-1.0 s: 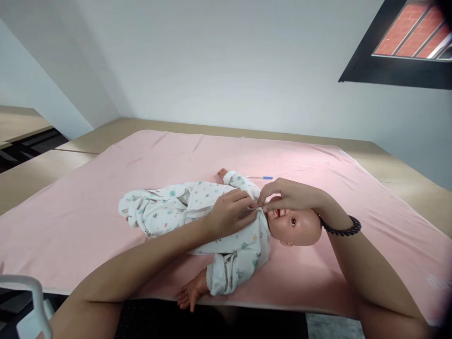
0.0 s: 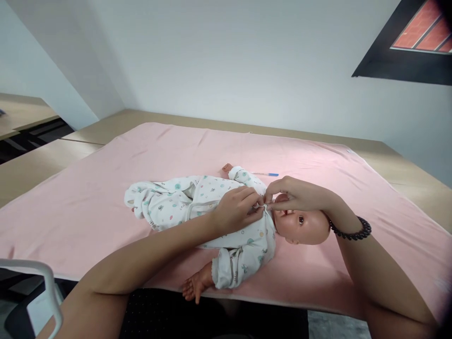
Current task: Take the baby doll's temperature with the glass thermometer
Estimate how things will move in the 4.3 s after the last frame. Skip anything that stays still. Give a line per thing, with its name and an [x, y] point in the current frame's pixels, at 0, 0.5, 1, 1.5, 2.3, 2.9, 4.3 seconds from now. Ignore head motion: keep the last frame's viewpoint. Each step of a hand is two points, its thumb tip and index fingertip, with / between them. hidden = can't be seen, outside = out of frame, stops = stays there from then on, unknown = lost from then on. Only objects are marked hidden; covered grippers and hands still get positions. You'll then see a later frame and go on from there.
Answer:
white patterned baby shirt: [239, 233] [239, 233] [238, 237] [236, 223] [232, 225] [232, 224] [225, 226]
left hand: [262, 205]/[260, 207] [262, 206]/[262, 208] [267, 218]/[263, 219] [243, 206]/[239, 205] [233, 204]/[234, 210] [233, 200]/[231, 204] [218, 204]/[217, 208]
right hand: [271, 207]/[269, 209] [271, 207]/[272, 210] [269, 205]/[270, 207] [271, 195]/[268, 196] [245, 206]/[243, 210] [244, 202]/[245, 207] [235, 209]/[223, 205]

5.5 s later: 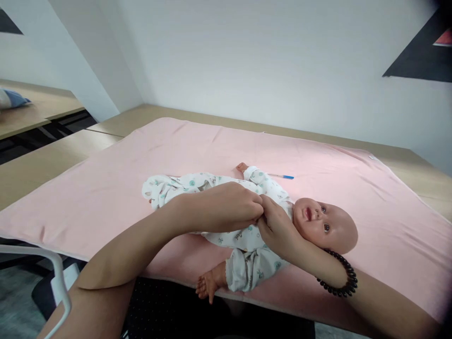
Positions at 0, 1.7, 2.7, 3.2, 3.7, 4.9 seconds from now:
glass thermometer with blue end: [282, 176] [282, 176] [282, 176] [282, 176] [285, 176] [270, 188]
left hand: [249, 213]/[241, 222] [217, 207]/[227, 200] [220, 167]/[224, 172] [231, 168]/[234, 166] [236, 182]/[252, 188] [242, 167]/[246, 164]
right hand: [261, 212]/[257, 216] [288, 207]/[270, 206] [280, 201]/[271, 196] [307, 174]/[296, 167] [290, 183]/[287, 185] [278, 190]/[265, 192]

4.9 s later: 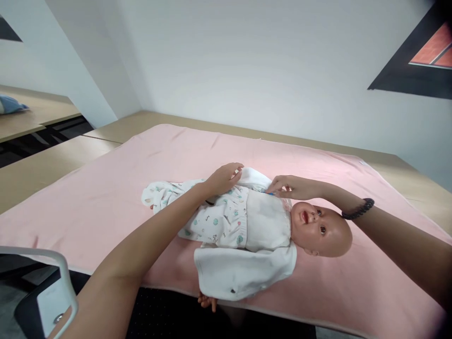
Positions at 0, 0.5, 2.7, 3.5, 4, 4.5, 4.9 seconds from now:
white patterned baby shirt: [246, 243] [245, 239] [252, 224] [249, 222] stops
left hand: [242, 174]/[244, 170] [246, 180]/[246, 168] [237, 226]/[234, 233] [250, 180]/[247, 184] [249, 180]/[251, 178] [247, 179]/[250, 179] [242, 178]/[246, 182]
right hand: [276, 195]/[264, 197] [281, 190]/[267, 179] [291, 246]/[282, 250] [272, 202]/[264, 193] [230, 278]/[212, 292] [272, 193]/[255, 187] [272, 192]/[261, 189]

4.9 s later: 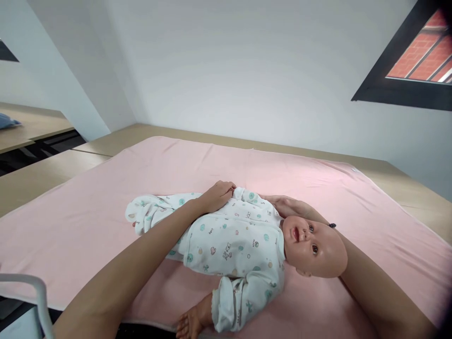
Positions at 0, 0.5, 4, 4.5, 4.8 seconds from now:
right hand: [262, 204]/[252, 201] [272, 198]/[260, 196] unknown

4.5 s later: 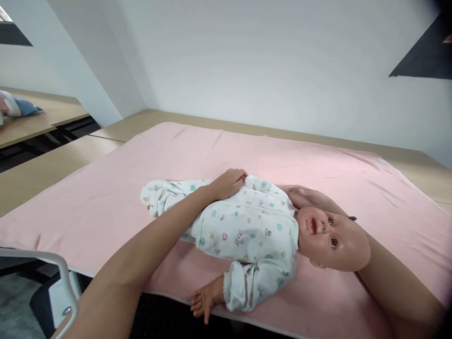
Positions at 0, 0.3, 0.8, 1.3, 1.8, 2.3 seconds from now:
left hand: [242, 179]/[248, 182] [243, 179]/[248, 182] [244, 180]/[248, 183] [245, 180]/[241, 185] [244, 181]/[241, 184] [236, 168]/[231, 160]

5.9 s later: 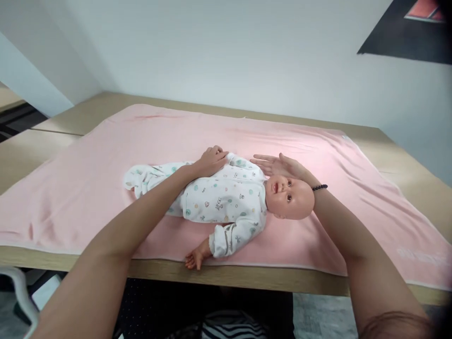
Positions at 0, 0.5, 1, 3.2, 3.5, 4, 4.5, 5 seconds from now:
right hand: [275, 151]/[252, 158] [278, 163]/[254, 166] [282, 158]/[257, 162] [278, 163]/[255, 168] [279, 164]/[257, 167] [280, 164]/[257, 167] [278, 164]/[255, 168] [279, 165]/[255, 171]

